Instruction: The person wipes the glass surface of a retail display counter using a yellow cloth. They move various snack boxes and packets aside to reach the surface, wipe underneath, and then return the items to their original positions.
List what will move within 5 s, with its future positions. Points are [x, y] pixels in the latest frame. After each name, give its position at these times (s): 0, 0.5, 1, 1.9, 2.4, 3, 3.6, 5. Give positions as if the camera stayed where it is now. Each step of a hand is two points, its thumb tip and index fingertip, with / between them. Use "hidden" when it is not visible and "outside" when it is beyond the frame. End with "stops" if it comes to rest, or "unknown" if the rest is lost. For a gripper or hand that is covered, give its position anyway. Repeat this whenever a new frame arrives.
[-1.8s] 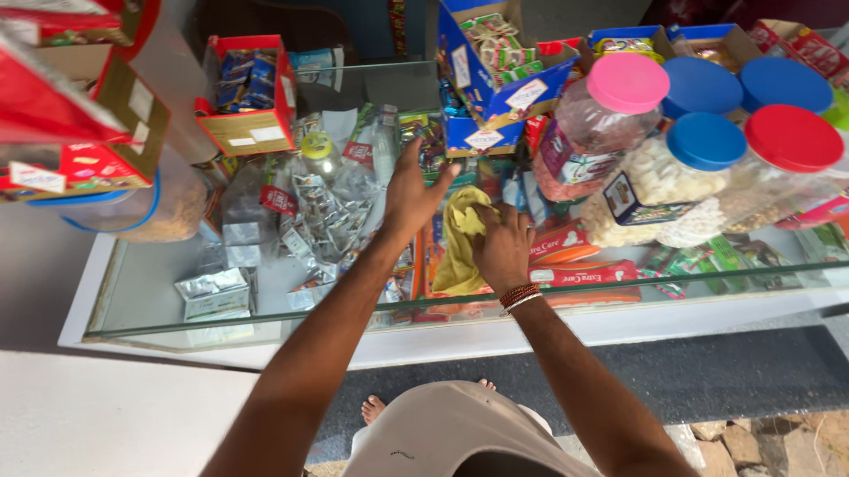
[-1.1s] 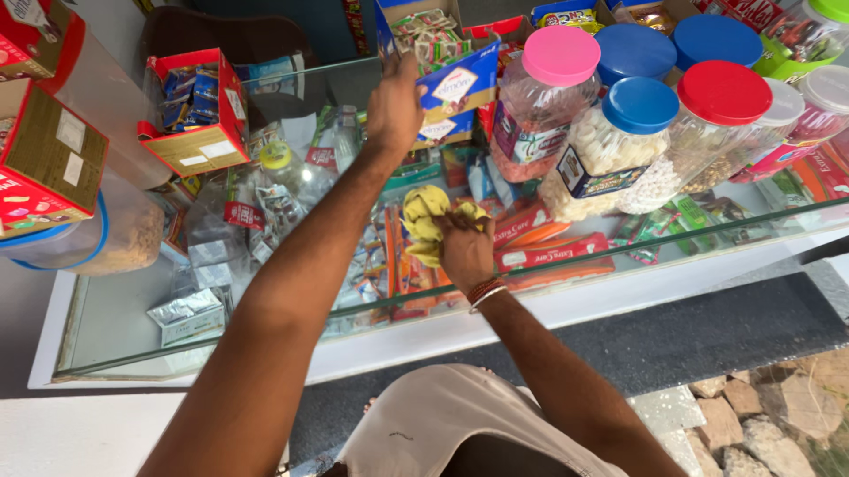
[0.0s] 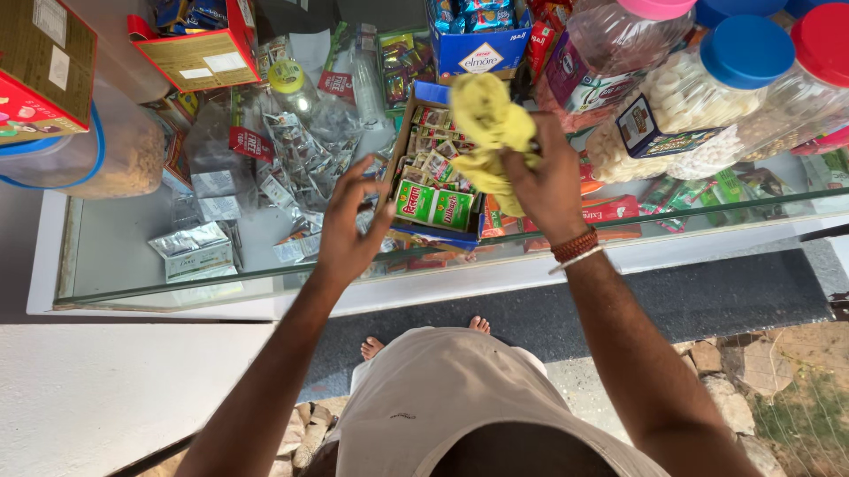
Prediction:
yellow cloth: [490, 136] [422, 205] [433, 173] [452, 133] [439, 162] [416, 175] [404, 198] [503, 120]
blue cardboard box of green sachets: [440, 170] [451, 167] [451, 165] [449, 168] [452, 162] [457, 162] stops
left hand: [388, 208]/[383, 189] [391, 186]/[401, 165] [389, 185]/[397, 157] [388, 184]/[393, 157] [386, 184]/[394, 157] [390, 175]/[399, 151] [394, 152]/[410, 151] [400, 158]/[407, 151]
right hand: [506, 152]/[516, 129] [432, 214]/[413, 181] [443, 161]/[425, 128] [477, 131]/[472, 111] [467, 182]/[447, 157] [418, 185]/[419, 148] [406, 217]/[389, 199] [534, 126]/[519, 96]

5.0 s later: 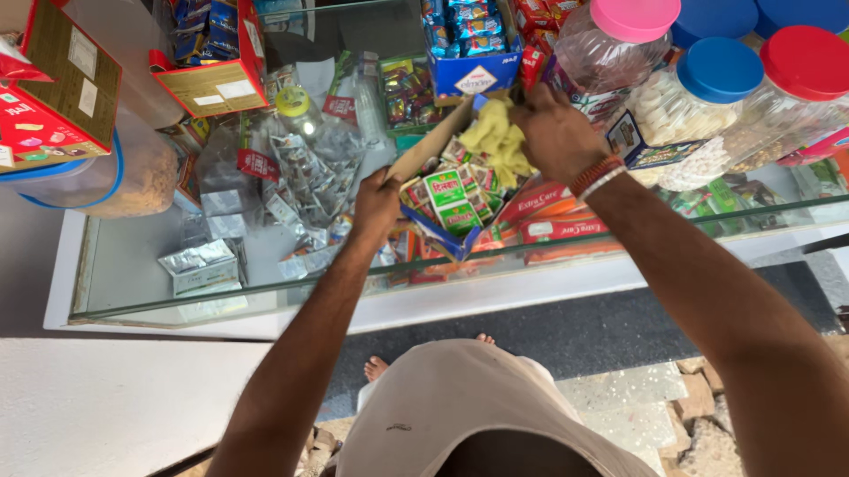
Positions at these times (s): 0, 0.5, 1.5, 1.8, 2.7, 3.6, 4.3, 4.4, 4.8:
yellow cloth: [496, 139] [496, 151] [532, 212] [484, 224] [491, 200] [503, 146] [488, 182] [488, 186] [496, 186]
blue cardboard box of green sachets: [459, 179] [459, 183] [470, 164] [471, 146] [464, 148] [453, 153] [431, 156] [423, 158] [414, 161]
left hand: [399, 176]/[406, 170] [401, 174]/[410, 168] [479, 233]/[470, 220] [468, 199]/[460, 198] [450, 183]/[442, 192] [450, 200]/[440, 207] [432, 211]/[428, 206] [454, 205]/[450, 187] [493, 175]/[489, 171]
right hand: [526, 144]/[511, 116] [512, 154]/[519, 136] [563, 190]/[553, 185] [486, 221]/[490, 210] [505, 170]/[519, 167] [518, 141]/[534, 111] [496, 184]/[507, 165] [495, 186]/[510, 167] [491, 196]/[514, 173]

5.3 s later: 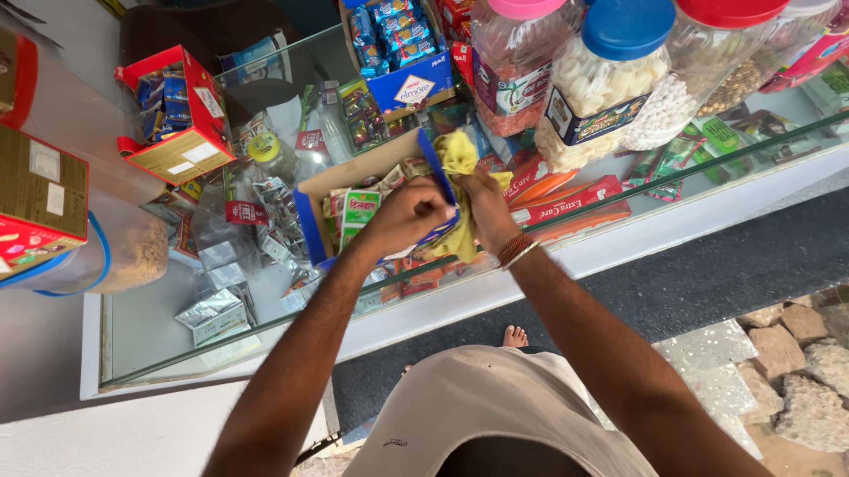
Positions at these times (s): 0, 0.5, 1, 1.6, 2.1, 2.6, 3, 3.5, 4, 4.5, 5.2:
yellow cloth: [459, 186] [453, 160] [460, 182] [465, 198] [436, 184] [423, 209] [421, 169] [422, 202] [428, 214] [408, 218] [406, 236]
blue cardboard box of green sachets: [371, 201] [363, 201] [356, 187] [397, 174] [372, 184] [361, 193] [362, 213] [356, 220] [363, 204] [353, 131] [384, 109]
left hand: [448, 209]/[439, 210] [447, 193]/[434, 170] [420, 169]/[424, 150] [425, 220]/[428, 196] [429, 229]/[416, 225] [395, 243]/[377, 255] [409, 267]/[383, 276] [395, 294]/[287, 273] [374, 278]/[275, 254] [367, 216]/[256, 189] [392, 206]/[279, 163]
right hand: [459, 176]/[449, 169] [450, 165]/[440, 155] [442, 209]/[440, 177] [470, 167]/[453, 179] [420, 187]/[411, 164] [407, 242]/[401, 201] [399, 141]/[395, 132] [414, 153]/[403, 158] [434, 149]/[419, 156] [417, 165]/[396, 168] [406, 155]/[359, 164]

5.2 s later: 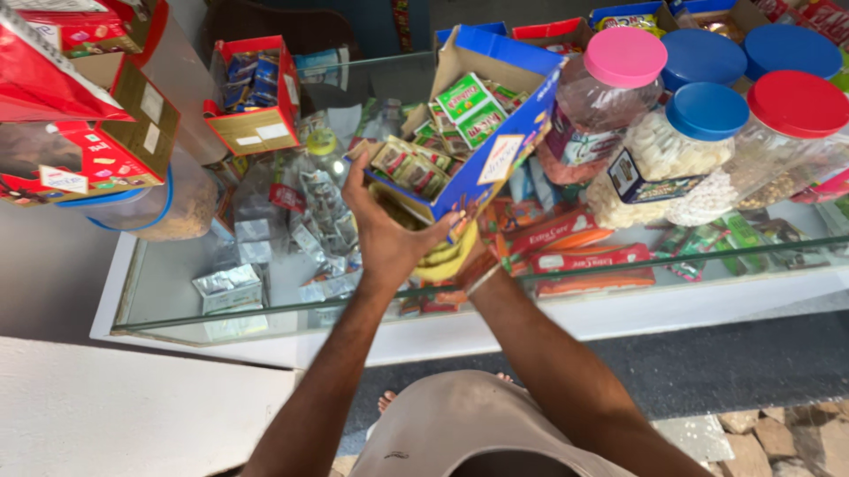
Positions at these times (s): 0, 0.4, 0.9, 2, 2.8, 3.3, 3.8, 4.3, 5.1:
yellow cloth: [444, 252] [452, 253] [456, 238] [471, 233] [464, 231] [466, 235] stops
blue cardboard box of green sachets: [458, 130] [424, 147] [370, 131] [324, 73] [320, 75] [319, 81] [319, 89] stops
blue cardboard box of blue biscuit packs: [471, 32] [471, 32] [471, 32] [471, 32] [471, 32] [471, 32] [471, 32] [471, 32] [490, 27]
left hand: [456, 219]/[363, 155] [433, 224]/[347, 174] [398, 187]/[305, 158] [365, 97]/[287, 92] [361, 114]/[305, 100] [349, 121]/[294, 102] [302, 125]/[288, 114] [362, 116]/[321, 76] [458, 132]/[442, 118]
right hand: [464, 176]/[418, 175] [467, 197]/[444, 203] [455, 205]/[466, 179] [427, 232]/[441, 191] [423, 232]/[436, 189] [423, 236]/[437, 194] [424, 238]/[439, 199] [425, 236]/[440, 198] [431, 237]/[443, 200]

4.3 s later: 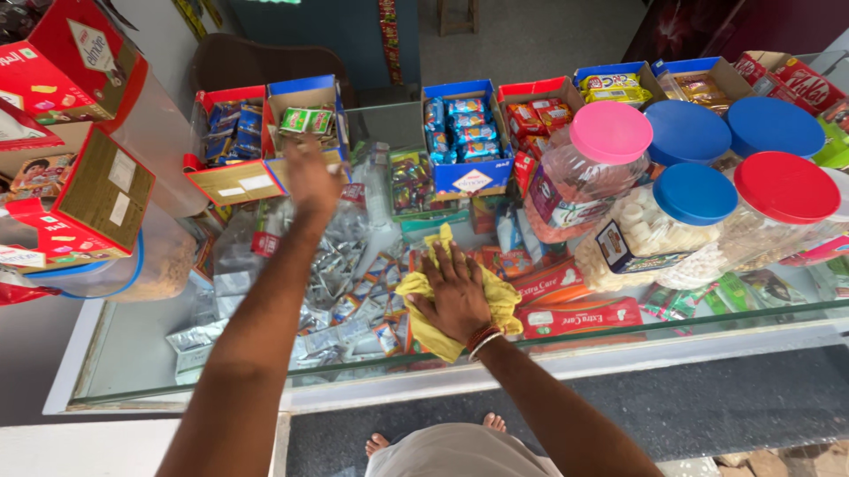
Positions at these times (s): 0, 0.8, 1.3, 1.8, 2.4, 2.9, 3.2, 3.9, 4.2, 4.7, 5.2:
yellow cloth: [455, 297] [452, 299] [446, 303] [507, 261] [424, 243] [425, 248] [361, 274] [361, 286] [381, 267] [446, 271] [386, 328]
blue cardboard box of blue biscuit packs: [466, 138] [460, 145] [402, 197] [395, 279] [380, 305] [388, 305] [408, 287] [411, 284] [392, 304] [383, 295] [399, 294]
left hand: [349, 168]/[308, 130] [444, 186]/[428, 172] [382, 240]/[364, 232] [346, 321]/[336, 311] [355, 328]/[335, 287] [355, 320]/[340, 281] [354, 320]/[342, 281] [355, 317]/[340, 281] [349, 317]/[334, 278] [339, 312]/[328, 277] [344, 317]/[334, 278]
right hand: [410, 295]/[426, 255] [416, 295]/[429, 258] [451, 310]/[456, 278] [513, 271]/[521, 233] [415, 285]/[408, 263] [432, 238]/[427, 219] [373, 300]/[356, 277] [363, 301]/[349, 284] [396, 255]/[373, 245] [465, 256]/[459, 248] [390, 308]/[372, 287]

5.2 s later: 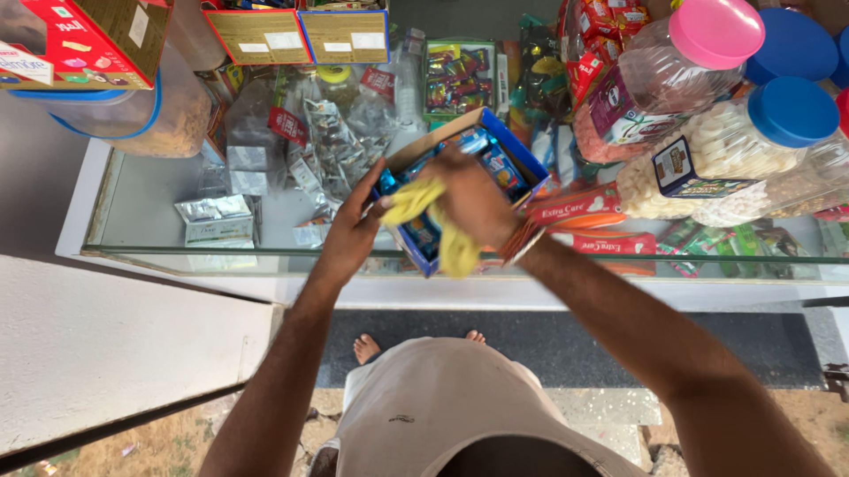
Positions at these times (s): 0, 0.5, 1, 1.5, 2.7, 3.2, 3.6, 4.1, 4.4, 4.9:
yellow cloth: [432, 221] [382, 205] [461, 247] [388, 205] [432, 155] [509, 165] [466, 235] [368, 199] [454, 252] [560, 195]
blue cardboard box of blue biscuit packs: [458, 186] [464, 182] [456, 186] [464, 184] [454, 202] [448, 187] [470, 200] [479, 194] [469, 193] [464, 202]
left hand: [390, 204]/[381, 162] [390, 204]/[384, 169] [389, 199]/[382, 160] [383, 201]/[384, 175] [386, 197]/[384, 171] [385, 189]/[382, 157] [388, 186]/[390, 159] [387, 196]/[385, 169] [385, 181]/[392, 156] [430, 295]/[378, 188]
right hand: [439, 202]/[426, 176] [419, 233]/[415, 203] [475, 234]/[453, 223] [412, 230]/[402, 188] [459, 156]/[440, 132] [544, 179]/[521, 160] [496, 242]/[486, 211] [401, 231]/[389, 195] [495, 256]/[484, 229] [580, 218]/[591, 199]

